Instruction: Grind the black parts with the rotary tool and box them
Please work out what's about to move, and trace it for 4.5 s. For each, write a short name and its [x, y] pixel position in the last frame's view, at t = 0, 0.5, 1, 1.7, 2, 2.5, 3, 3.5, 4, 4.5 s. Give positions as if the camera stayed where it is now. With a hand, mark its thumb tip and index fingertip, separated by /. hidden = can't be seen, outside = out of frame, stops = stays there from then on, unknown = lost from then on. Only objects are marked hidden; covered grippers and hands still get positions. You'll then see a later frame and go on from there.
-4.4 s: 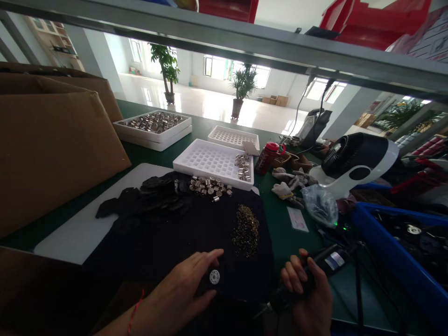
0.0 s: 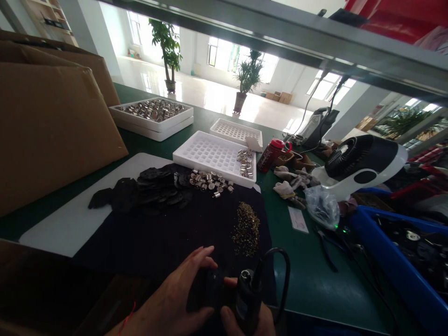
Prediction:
black electric rotary tool: hidden [356, 312] [356, 278] [346, 272] [350, 289] [314, 277] [317, 278] [328, 290] [323, 291] [309, 290]
black plastic plate: [211, 288] [217, 288] [216, 288] [216, 289] [217, 288] [218, 288] [217, 291] [218, 294] [218, 287] [217, 287]
left hand: [197, 304]/[215, 250] [195, 298]/[214, 254] [195, 296]/[215, 256] [194, 297]/[214, 256] [195, 302]/[215, 256] [195, 306]/[216, 263] [199, 305]/[220, 284] [200, 307]/[220, 284] [201, 307]/[219, 271] [200, 308]/[217, 270]

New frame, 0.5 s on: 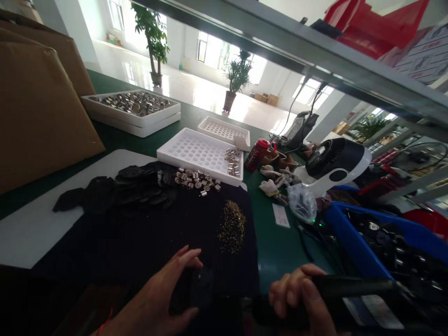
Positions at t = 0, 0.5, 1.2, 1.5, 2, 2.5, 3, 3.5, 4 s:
black electric rotary tool: [326, 297] [327, 266] [320, 262] [322, 276] [292, 269] [294, 269] [303, 279] [299, 281] [286, 281]
left hand: [179, 300]/[199, 254] [179, 297]/[200, 256] [178, 299]/[199, 255] [179, 304]/[200, 256] [179, 308]/[202, 262] [183, 307]/[205, 283] [184, 308]/[205, 283] [186, 308]/[203, 270] [184, 309]/[202, 269]
right hand: [312, 273]/[309, 267] [307, 238]/[310, 240] [300, 235]/[304, 237] [299, 246]/[300, 244] [276, 243]/[275, 244] [279, 244]/[277, 245] [285, 253]/[285, 251] [279, 253]/[279, 253] [271, 258]/[270, 254]

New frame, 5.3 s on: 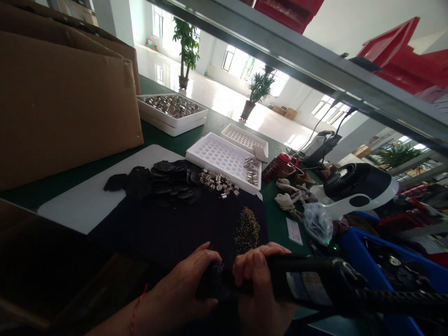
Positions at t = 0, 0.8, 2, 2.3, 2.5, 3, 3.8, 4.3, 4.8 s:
black electric rotary tool: hidden [301, 275] [312, 286] [301, 275] [283, 266] [332, 290] [335, 282] [335, 278] [317, 267]
left hand: [204, 300]/[221, 266] [202, 301]/[220, 266] [202, 296]/[221, 266] [202, 298]/[220, 266] [204, 298]/[222, 266] [203, 297]/[221, 266] [197, 291]/[218, 264] stops

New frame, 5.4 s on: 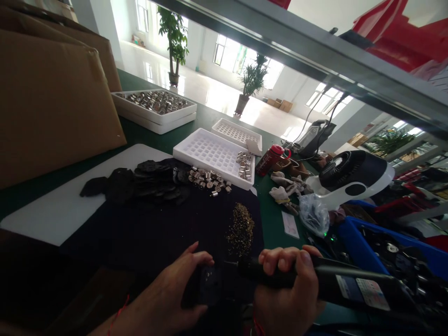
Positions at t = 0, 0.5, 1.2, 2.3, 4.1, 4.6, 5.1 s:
black electric rotary tool: [323, 279] [292, 266] [294, 265] [288, 258] hidden hidden [311, 271]
black plastic plate: [211, 285] [211, 285] [211, 284] [211, 285] [106, 218] hidden hidden
left hand: [188, 303]/[210, 262] [191, 306]/[212, 262] [190, 307]/[209, 266] [192, 308]/[212, 258] [121, 228]/[122, 187] outside [221, 198]/[221, 191]
right hand: [300, 247]/[302, 248] [277, 240]/[277, 242] [278, 242]/[279, 245] [270, 234]/[271, 236] unknown

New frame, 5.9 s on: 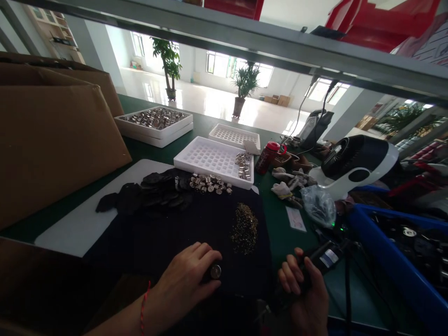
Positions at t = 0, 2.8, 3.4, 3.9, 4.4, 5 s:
black electric rotary tool: [309, 271] hidden hidden [243, 297] [242, 291] [245, 290]
black plastic plate: hidden [200, 305] [212, 283] stops
left hand: [211, 280]/[221, 263] [189, 327]/[204, 263] [198, 300]/[217, 246] [199, 299]/[218, 249] [199, 298]/[216, 251] [198, 302]/[214, 252]

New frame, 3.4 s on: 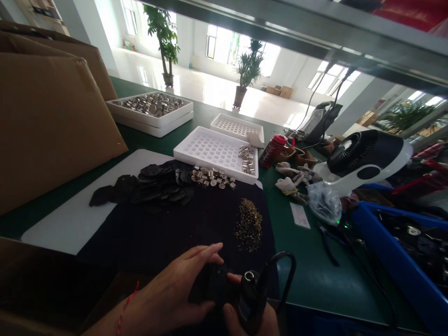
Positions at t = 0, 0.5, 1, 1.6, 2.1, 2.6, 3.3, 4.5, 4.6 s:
black electric rotary tool: hidden [249, 296] [248, 290] [251, 290] [329, 270] [266, 260] [272, 266] [273, 273] [284, 274]
left hand: [202, 299]/[223, 246] [202, 298]/[224, 249] [203, 297]/[222, 250] [201, 299]/[218, 251] stops

